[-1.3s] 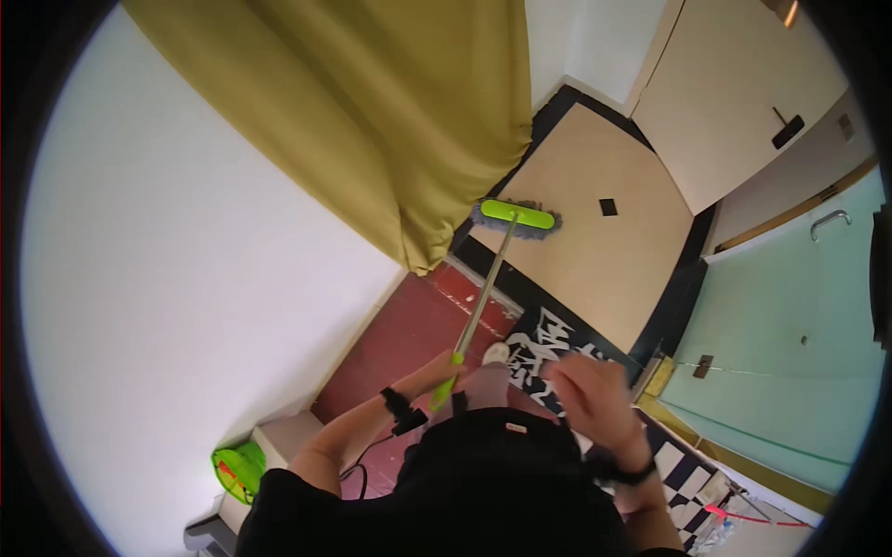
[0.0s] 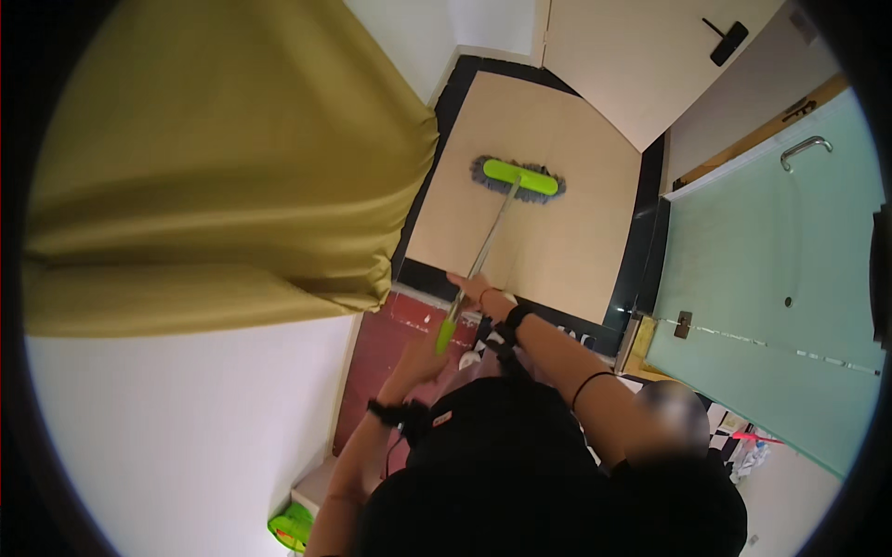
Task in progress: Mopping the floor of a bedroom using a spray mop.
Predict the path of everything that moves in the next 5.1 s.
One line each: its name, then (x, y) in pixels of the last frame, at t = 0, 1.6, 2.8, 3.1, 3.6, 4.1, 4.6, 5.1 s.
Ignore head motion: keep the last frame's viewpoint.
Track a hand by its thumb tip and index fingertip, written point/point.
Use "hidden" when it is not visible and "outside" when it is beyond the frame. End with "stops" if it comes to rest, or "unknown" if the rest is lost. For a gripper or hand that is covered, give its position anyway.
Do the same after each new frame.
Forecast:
green flat mop with metal pole: (489, 240) (519, 218) (466, 135) (438, 120) (465, 67) (502, 34) (561, 43) (619, 99)
left hand: (452, 352)/(454, 327) (444, 335)/(439, 313) (369, 195)/(371, 179) (358, 187)/(356, 171) (425, 117)/(414, 102) (455, 56)/(453, 43) (471, 7)/(488, 2) (541, 35)/(567, 38)
right hand: (463, 267)/(470, 282) (460, 278)/(459, 287) (429, 186)/(428, 197) (403, 182)/(409, 190) (438, 105)/(446, 115) (473, 63)/(474, 72) (509, 55)/(506, 61) (583, 106)/(577, 108)

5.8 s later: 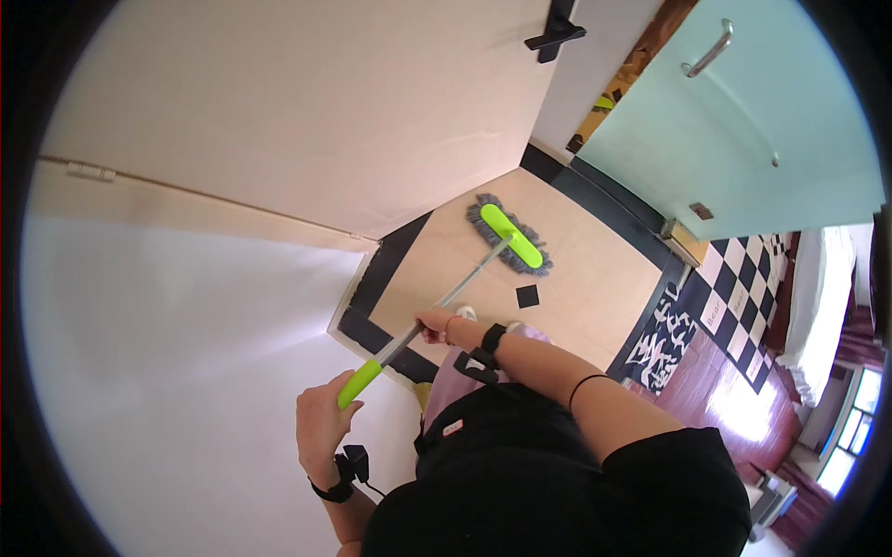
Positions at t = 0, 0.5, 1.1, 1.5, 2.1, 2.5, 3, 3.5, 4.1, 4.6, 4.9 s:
green flat mop with metal pole: (463, 283) (509, 240) (628, 252) (662, 322) (622, 405) (629, 323) (653, 191) (652, 285) (628, 421) (675, 424) (693, 418)
left hand: (362, 406)/(353, 376) (399, 309)/(406, 278) (548, 282)/(570, 256) (623, 298)/(646, 284) (643, 357)/(642, 361) (632, 231)/(648, 241) (608, 109)/(619, 95) (664, 178)/(680, 182) (663, 363)/(671, 367) (711, 381)/(721, 377) (706, 386)/(715, 379)
right hand: (411, 316)/(419, 321) (458, 251)/(462, 263) (573, 245)/(568, 254) (617, 291)/(614, 302) (591, 374)/(587, 381) (589, 285)/(586, 291) (603, 154)/(597, 163) (621, 239)/(614, 239) (611, 383)/(608, 386) (660, 387)/(657, 391) (675, 385)/(672, 388)

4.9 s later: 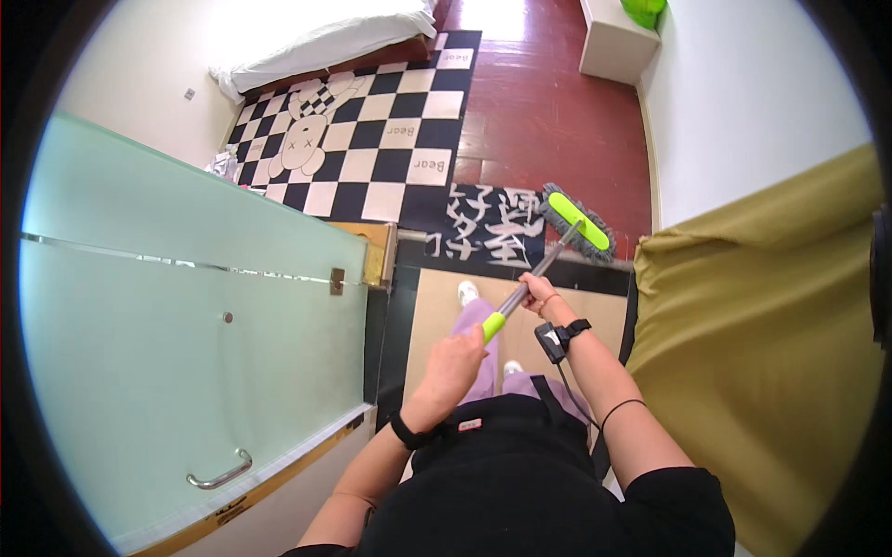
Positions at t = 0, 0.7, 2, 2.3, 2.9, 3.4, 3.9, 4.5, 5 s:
green flat mop with metal pole: (548, 259) (545, 209) (387, 188) (382, 190) (346, 170) (314, 171) (270, 158) (278, 139) (274, 135)
left hand: (489, 353)/(475, 336) (471, 245)/(469, 241) (460, 274)/(429, 276) (440, 267)/(420, 276) (361, 209)/(350, 225) (364, 184)/(354, 200) (315, 158)/(313, 168) (326, 135)/(318, 149) (312, 135)/(305, 146)
right hand: (519, 275)/(524, 282) (525, 228)/(521, 236) (421, 263)/(430, 264) (413, 265)/(422, 267) (378, 222)/(388, 231) (349, 205)/(355, 203) (301, 168)/(306, 174) (308, 151)/(318, 155) (302, 154)/(308, 156)

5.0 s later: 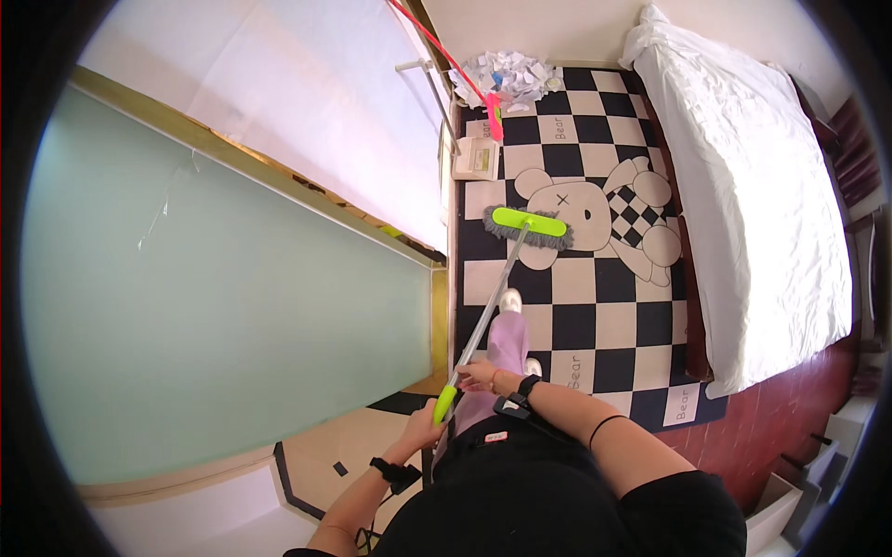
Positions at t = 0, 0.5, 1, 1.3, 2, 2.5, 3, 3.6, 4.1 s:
green flat mop with metal pole: (499, 285) (522, 197) (532, 158) (539, 144) (592, 113) (656, 143) (683, 243) (630, 78) (614, 24)
left hand: (447, 423)/(437, 408) (505, 293)/(494, 289) (515, 248)/(509, 239) (529, 213)/(521, 215) (553, 132)/(542, 130) (593, 82)/(595, 82) (653, 157)/(658, 154) (570, 17)/(565, 15) (565, 13)/(559, 10)
right hand: (456, 367)/(458, 372) (487, 272)/(497, 265) (497, 231)/(500, 240) (503, 217)/(508, 226) (551, 145)/(551, 147) (613, 158)/(611, 161) (649, 251)/(644, 252) (594, 93)/(591, 93) (580, 32)/(580, 38)

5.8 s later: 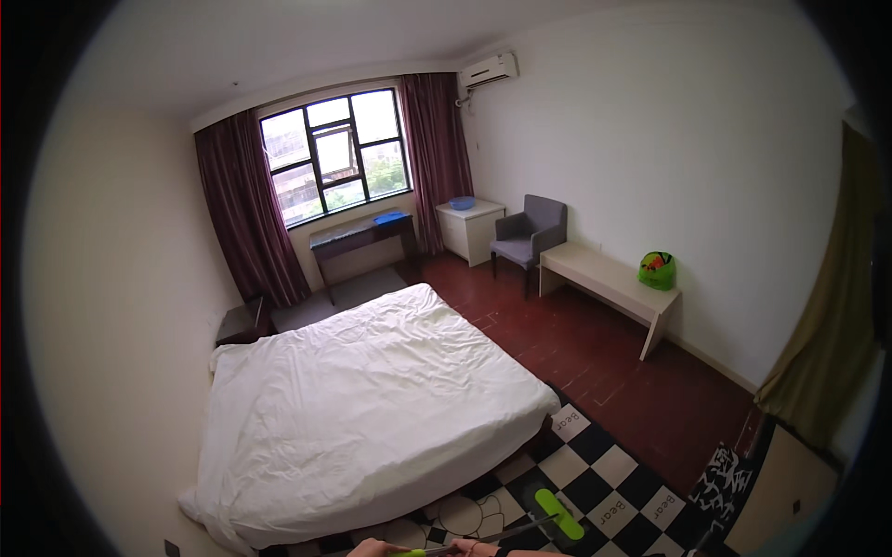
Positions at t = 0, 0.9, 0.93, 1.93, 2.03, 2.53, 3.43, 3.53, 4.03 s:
green flat mop with metal pole: (519, 529) (541, 507) (541, 503) (594, 400) (595, 401) (616, 398) (672, 395) (665, 390) (627, 360)
left hand: outside/(409, 551) (445, 556)/(448, 539) (443, 555)/(446, 537) (544, 437)/(550, 420) (541, 433)/(549, 416) (557, 422)/(570, 407) (631, 390)/(637, 378) (625, 384)/(629, 373) (642, 387)/(639, 376)
right hand: (455, 553)/(453, 553) (479, 531)/(478, 536) (477, 529)/(476, 534) (556, 426)/(555, 425) (553, 425)/(551, 426) (575, 413)/(571, 422) (633, 416)/(631, 415) (620, 414)/(618, 413) (605, 391)/(610, 392)

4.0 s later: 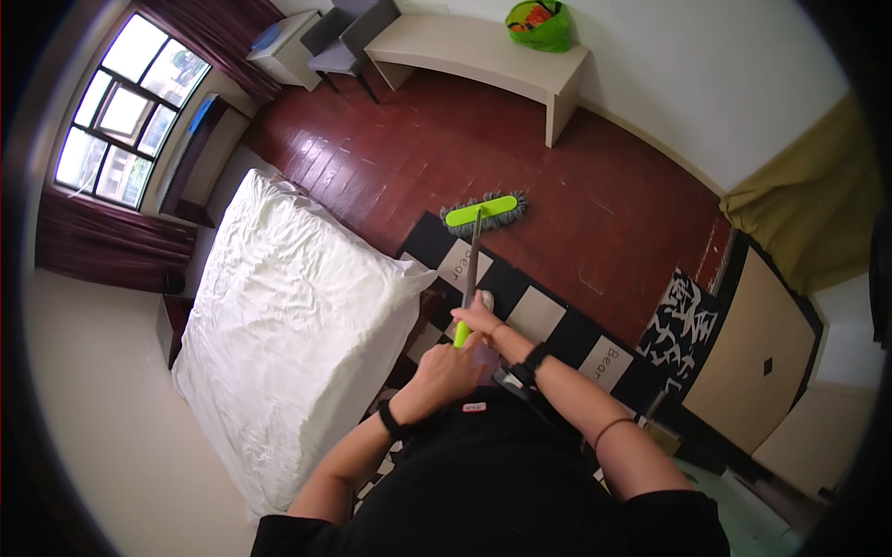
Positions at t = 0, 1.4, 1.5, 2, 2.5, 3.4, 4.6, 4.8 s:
green flat mop with metal pole: (474, 260) (393, 187) (395, 184) (402, 149) (433, 86) (435, 93) (362, 97) (358, 91)
left hand: (480, 363)/(479, 334) (459, 219)/(458, 207) (469, 209)/(470, 205) (463, 163)/(462, 158) (481, 116)/(482, 115) (513, 112)/(510, 108) (426, 82)/(430, 80) (415, 79)/(417, 79)
right hand: (452, 310)/(470, 293) (475, 215)/(480, 209) (486, 203)/(489, 198) (486, 145)/(480, 137) (479, 110)/(476, 107) (534, 91)/(524, 89) (421, 54)/(423, 55) (416, 58)/(418, 58)

